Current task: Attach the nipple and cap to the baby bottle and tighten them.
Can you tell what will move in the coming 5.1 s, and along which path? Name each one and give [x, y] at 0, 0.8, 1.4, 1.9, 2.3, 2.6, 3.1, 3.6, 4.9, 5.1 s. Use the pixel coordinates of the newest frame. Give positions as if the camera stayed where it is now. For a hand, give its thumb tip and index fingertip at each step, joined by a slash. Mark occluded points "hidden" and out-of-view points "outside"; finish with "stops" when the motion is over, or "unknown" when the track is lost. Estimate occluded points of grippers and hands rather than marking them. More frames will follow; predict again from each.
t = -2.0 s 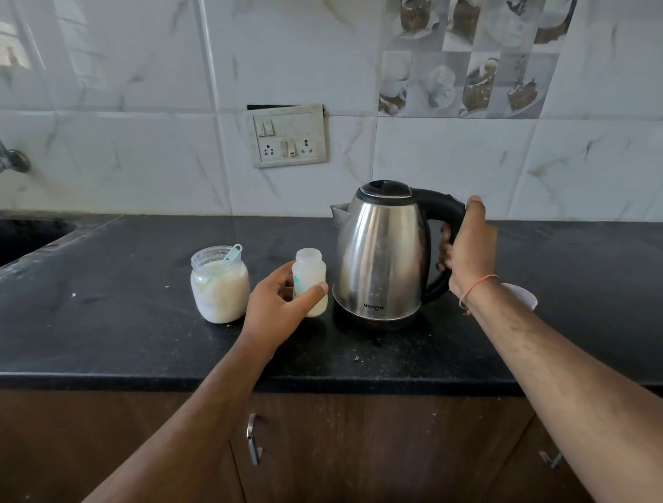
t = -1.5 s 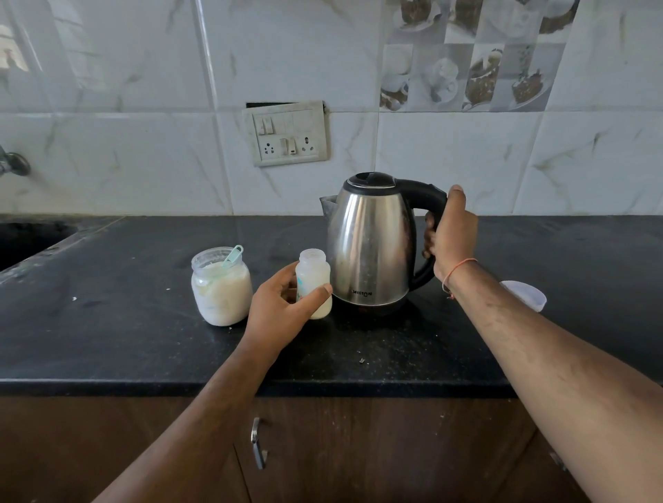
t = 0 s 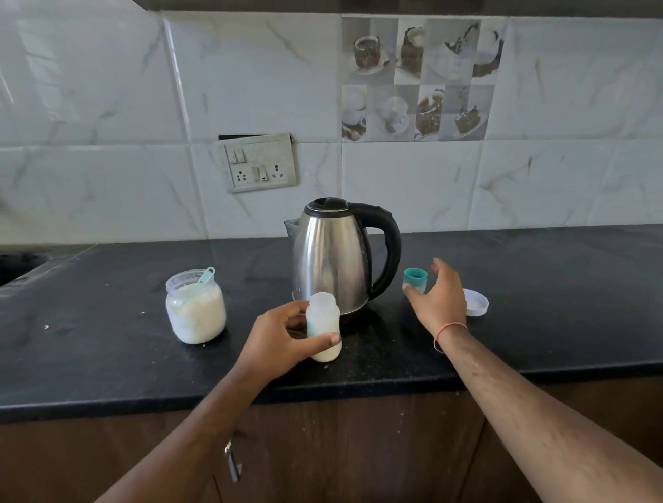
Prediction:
nipple with teal screw ring: [415, 277] [408, 285] [349, 293] [325, 291] stops
clear dome bottle cap: [415, 289] [401, 298] [366, 298] [339, 280] [331, 279] [327, 279] [326, 281] [330, 268] hidden hidden
right hand: [406, 283]/[433, 261] [402, 287]/[423, 269] [345, 307]/[351, 273] [325, 304]/[331, 268] [324, 304]/[328, 273] [328, 304]/[322, 269] [321, 307]/[326, 260] [331, 274]/[333, 248] [326, 295]/[326, 276] [323, 299]/[327, 277]

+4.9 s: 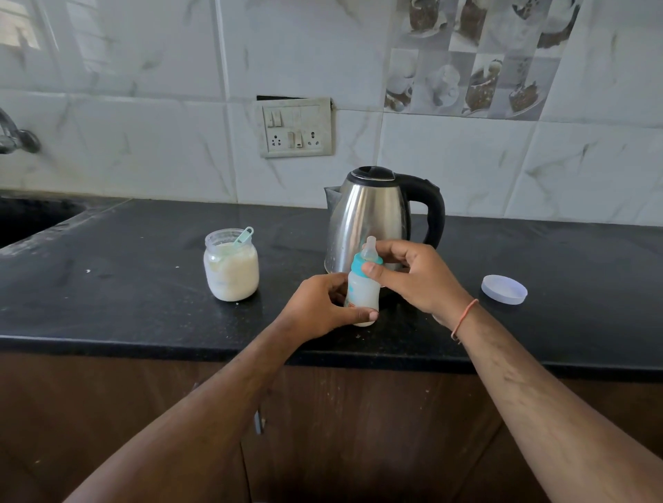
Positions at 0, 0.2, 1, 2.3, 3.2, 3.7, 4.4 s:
right hand: [365, 265]/[365, 247] [363, 269]/[366, 248] [361, 287]/[379, 256] [368, 273]/[371, 250] [365, 276]/[382, 242] [370, 272]/[372, 247] [368, 274]/[362, 252]

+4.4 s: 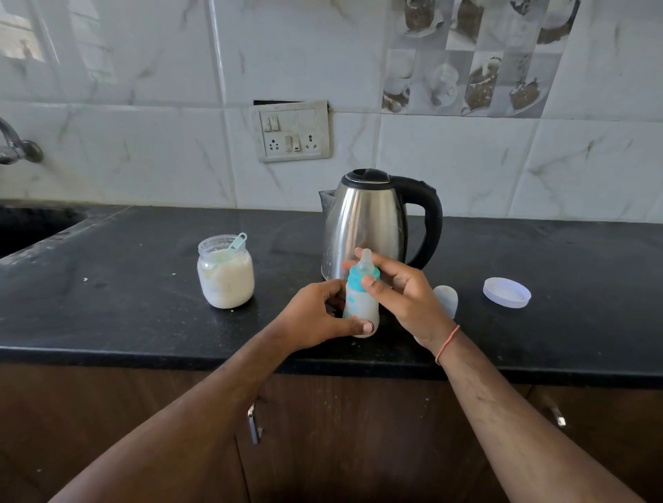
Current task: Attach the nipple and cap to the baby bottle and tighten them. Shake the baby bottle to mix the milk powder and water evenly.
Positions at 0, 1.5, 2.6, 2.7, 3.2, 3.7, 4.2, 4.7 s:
baby bottle: [362, 308] [361, 308] [360, 308] [360, 308] [360, 307] [414, 266] [395, 294] [389, 301]
nipple with teal screw ring: [363, 275] [363, 275] [361, 279] [362, 277] [363, 280] [450, 251] [425, 271] [420, 275]
clear dome bottle cap: [446, 300] hidden [367, 257] [362, 264] [361, 264] [471, 244] [439, 262] [433, 264]
left hand: [367, 327]/[358, 293] [368, 328]/[358, 294] [369, 328]/[356, 292] [370, 328]/[356, 292] [365, 333]/[357, 296] [372, 342]/[364, 285] [360, 319]/[357, 283] [342, 289]/[348, 297]
right hand: [363, 279]/[357, 256] [367, 292]/[390, 249] [365, 268]/[362, 235] [359, 278]/[356, 242] [339, 305]/[357, 243] [418, 255]/[474, 230] [403, 275]/[445, 244] [402, 279]/[438, 251]

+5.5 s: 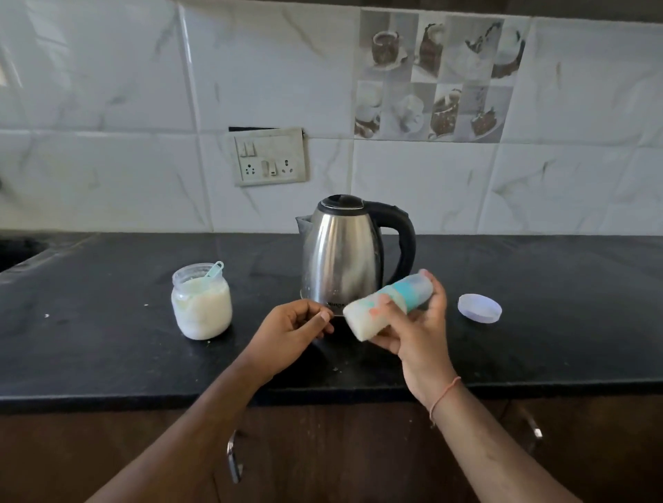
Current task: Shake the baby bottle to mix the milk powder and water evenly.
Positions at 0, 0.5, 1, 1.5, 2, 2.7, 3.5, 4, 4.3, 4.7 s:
baby bottle: [372, 314] [382, 309] [388, 302] [402, 296] [396, 299] [366, 317] [401, 297] [402, 298] [426, 293] [368, 320]
nipple with teal screw ring: [405, 295] [419, 296] [429, 292] [442, 295] [434, 296] [399, 295] [444, 297] [445, 297] [467, 306] [400, 297]
clear dome bottle cap: [418, 287] [433, 289] [443, 290] [455, 296] [448, 295] [412, 286] [459, 298] [459, 297] [481, 311] [413, 289]
right hand: [386, 295]/[421, 273] [397, 294]/[429, 278] [401, 292]/[434, 279] [413, 288]/[442, 280] [408, 289]/[436, 280] [389, 291]/[415, 276] [417, 287]/[443, 281] [419, 288]/[445, 281] [433, 286]/[460, 286] [398, 289]/[420, 276]

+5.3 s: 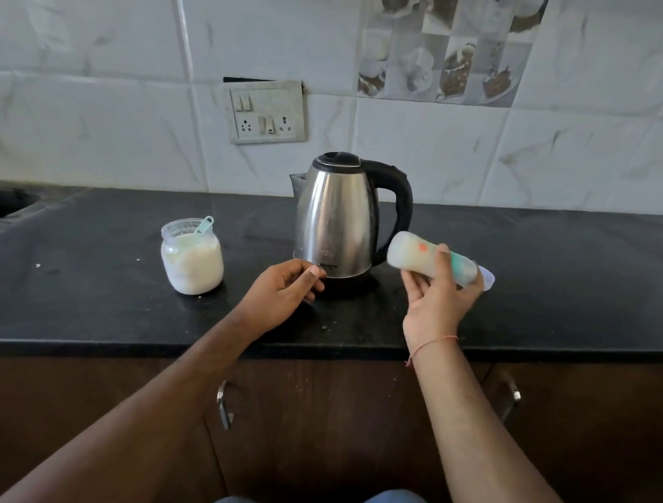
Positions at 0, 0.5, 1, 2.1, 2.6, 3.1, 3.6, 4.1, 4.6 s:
baby bottle: [416, 255] [412, 255] [401, 256] [349, 289] [365, 270] [332, 271] [376, 265] [368, 269] [389, 264]
nipple with teal screw ring: [457, 268] [452, 264] [442, 260] [376, 262] [402, 255] [357, 241] [412, 250] [403, 250] [429, 256]
clear dome bottle cap: [468, 272] [463, 268] [455, 261] [389, 252] [415, 249] [369, 229] [428, 243] [417, 244] [444, 253]
left hand: [313, 267]/[324, 276] [314, 267]/[324, 274] [315, 267]/[323, 275] [337, 289]/[328, 271] [334, 295]/[329, 269] [328, 285]/[326, 277] [330, 285]/[333, 267] [342, 312]/[331, 258] [336, 300]/[330, 259]
right hand: [424, 247]/[445, 247] [422, 245]/[446, 243] [415, 243]/[438, 241] [386, 245]/[402, 239] [387, 248]/[413, 238] [350, 259]/[389, 224] [382, 253]/[426, 233] [377, 253]/[416, 236] [394, 251]/[436, 241]

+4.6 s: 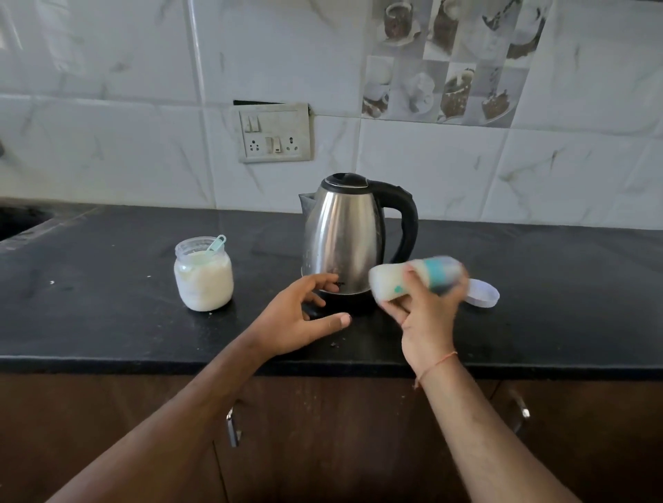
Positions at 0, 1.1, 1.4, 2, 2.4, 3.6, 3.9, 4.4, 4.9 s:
baby bottle: [396, 281] [357, 302] [358, 298] [397, 277] [362, 294] [365, 295] [356, 296] [347, 291] [407, 273]
nipple with teal screw ring: [435, 273] [381, 272] [384, 271] [432, 275] [392, 270] [395, 269] [380, 268] [370, 263] [396, 269]
clear dome bottle cap: [450, 271] [392, 260] [397, 260] [446, 275] [406, 260] [407, 259] [391, 257] [381, 250] [408, 262]
left hand: [344, 316]/[337, 276] [321, 280]/[336, 283] [321, 281]/[337, 281] [321, 283]/[334, 285] [325, 284]/[336, 281] [345, 315]/[340, 283] [344, 316]/[336, 285] [330, 297]/[335, 287] [315, 272]/[334, 284]
right hand: [401, 268]/[441, 258] [373, 275]/[405, 253] [371, 272]/[404, 252] [397, 264]/[429, 261] [377, 271]/[410, 255] [380, 270]/[409, 254] [360, 276]/[395, 246] [361, 292]/[396, 243] [419, 265]/[394, 264]

